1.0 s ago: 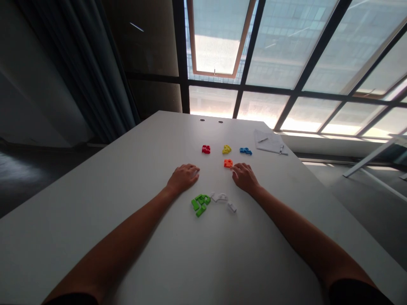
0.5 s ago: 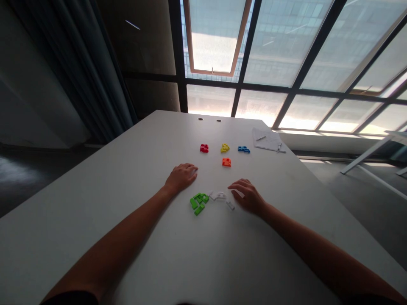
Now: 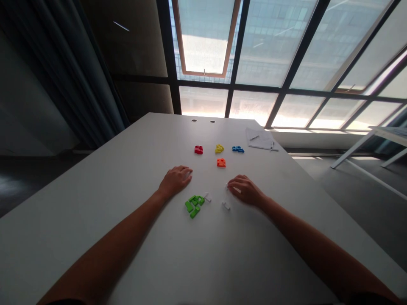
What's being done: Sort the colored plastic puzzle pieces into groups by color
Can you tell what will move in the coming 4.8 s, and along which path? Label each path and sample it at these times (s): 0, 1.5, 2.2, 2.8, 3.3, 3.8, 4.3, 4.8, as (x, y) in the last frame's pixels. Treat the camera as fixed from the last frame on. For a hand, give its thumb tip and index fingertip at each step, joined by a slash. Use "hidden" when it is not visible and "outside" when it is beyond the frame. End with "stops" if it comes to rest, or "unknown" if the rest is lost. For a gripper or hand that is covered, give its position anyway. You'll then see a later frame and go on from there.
white plastic puzzle piece: (227, 187) (241, 162) stops
white plastic puzzle piece: (226, 206) hidden hidden (246, 165) stops
right hand: (229, 188)/(227, 190) (224, 203)/(221, 203) (244, 172)/(243, 169) (247, 169)/(243, 162) (247, 170)/(243, 166) stops

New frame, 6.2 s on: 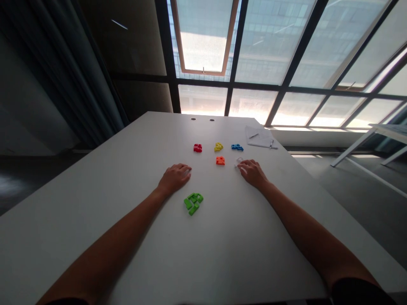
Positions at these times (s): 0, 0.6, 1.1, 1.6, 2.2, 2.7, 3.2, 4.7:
left hand: (188, 174)/(191, 170) (188, 174)/(191, 170) (188, 174)/(191, 170) (188, 174)/(191, 170) (188, 174)/(191, 170) (188, 174)/(191, 170) (188, 174)/(191, 170) (190, 177)/(194, 178)
right hand: (241, 169)/(237, 167) (242, 169)/(239, 163) (242, 169)/(239, 162) (243, 169)/(240, 163) (243, 169)/(240, 160) (240, 162)/(240, 156) (242, 164)/(242, 154) (230, 185)/(224, 186)

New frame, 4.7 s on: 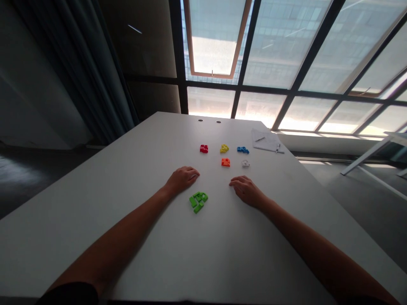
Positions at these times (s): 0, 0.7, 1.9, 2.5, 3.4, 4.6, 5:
green plastic puzzle piece: (204, 197) (203, 191) (198, 169) (201, 161) stops
left hand: (196, 177)/(199, 178) (207, 193)/(208, 192) (197, 170)/(201, 169) (200, 163)/(202, 157) (194, 174)/(192, 176) stops

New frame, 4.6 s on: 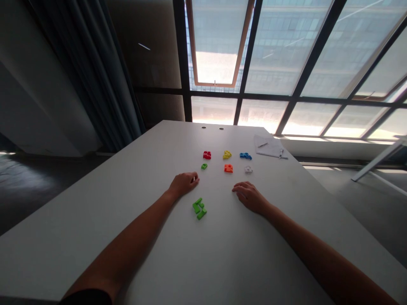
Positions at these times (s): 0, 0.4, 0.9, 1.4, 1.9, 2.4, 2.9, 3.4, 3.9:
green plastic puzzle piece: (200, 202) (200, 202) (201, 203) (212, 173) (209, 165) (208, 165) stops
left hand: (197, 180)/(196, 182) (198, 180)/(196, 182) (198, 179)/(196, 181) (198, 180)/(197, 181) (199, 179)/(198, 180) (202, 180)/(203, 172) (201, 179)/(202, 174) (200, 180)/(202, 175) (199, 179)/(199, 176)
right hand: (237, 193)/(231, 193) (235, 197)/(228, 196) (204, 204)/(196, 204) (212, 175)/(211, 175) (210, 167)/(210, 164) (208, 168)/(206, 163) (208, 169)/(206, 168) (208, 169)/(205, 167) (207, 177)/(203, 175)

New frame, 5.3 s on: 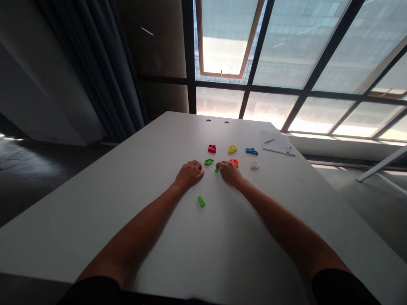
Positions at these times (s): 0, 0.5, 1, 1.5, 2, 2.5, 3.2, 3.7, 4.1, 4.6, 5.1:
green plastic puzzle piece: (201, 202) (201, 202) (201, 202) (202, 202) (219, 182) (220, 166) (215, 163) stops
left hand: (202, 171)/(201, 171) (202, 171)/(201, 171) (203, 171)/(202, 171) (203, 171)/(202, 170) (202, 171)/(201, 170) (202, 171)/(201, 171) (202, 172)/(204, 170) (202, 172)/(205, 170) (201, 171)/(202, 169) (215, 191)/(217, 187) (219, 202)/(223, 187)
right hand: (223, 169)/(214, 167) (216, 168)/(215, 166) (212, 166)/(212, 161) (203, 206)/(198, 201) (220, 184)/(214, 181) (221, 168)/(219, 168) (217, 165)/(214, 163) (215, 166)/(213, 162) (224, 179)/(221, 176) (254, 199)/(246, 197) (242, 209)/(236, 190)

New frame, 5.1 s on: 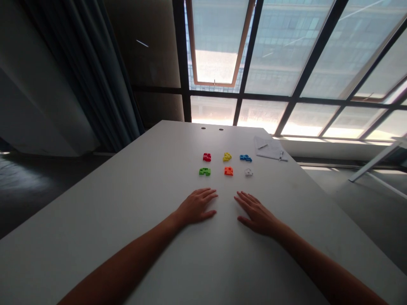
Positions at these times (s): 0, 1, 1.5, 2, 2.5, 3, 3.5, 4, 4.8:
green plastic puzzle piece: (202, 172) (202, 172) (202, 172) (202, 172) (202, 172) (202, 172) (202, 172) (202, 172) (212, 166)
green plastic puzzle piece: (205, 169) (205, 169) (205, 169) (205, 169) (205, 169) (205, 169) (205, 169) (205, 169) (215, 165)
green plastic puzzle piece: (207, 174) (207, 174) (207, 174) (207, 174) (207, 174) (207, 174) (207, 174) (207, 174) (217, 169)
green plastic puzzle piece: (209, 171) (209, 171) (209, 171) (209, 171) (209, 171) (209, 171) (209, 171) (209, 171) (219, 167)
cluster of red puzzle pieces: (207, 157) (207, 157) (207, 157) (207, 157) (207, 157) (207, 157) (207, 157) (207, 157) (217, 161)
cluster of blue puzzle pieces: (245, 158) (245, 158) (245, 158) (245, 158) (245, 158) (245, 158) (245, 158) (245, 158) (229, 156)
left hand: (215, 212)/(219, 196) (218, 214)/(219, 194) (217, 214)/(220, 194) (218, 215)/(221, 194) (218, 222)/(220, 197) (217, 218)/(220, 197) (201, 193)/(201, 196) (205, 181)/(199, 158) (224, 150)/(219, 148)
right hand: (238, 218)/(232, 199) (228, 214)/(228, 196) (227, 220)/(226, 196) (228, 215)/(226, 198) (230, 222)/(227, 201) (231, 219)/(227, 202) (246, 195)/(242, 197) (251, 168)/(254, 162) (229, 153)/(232, 153)

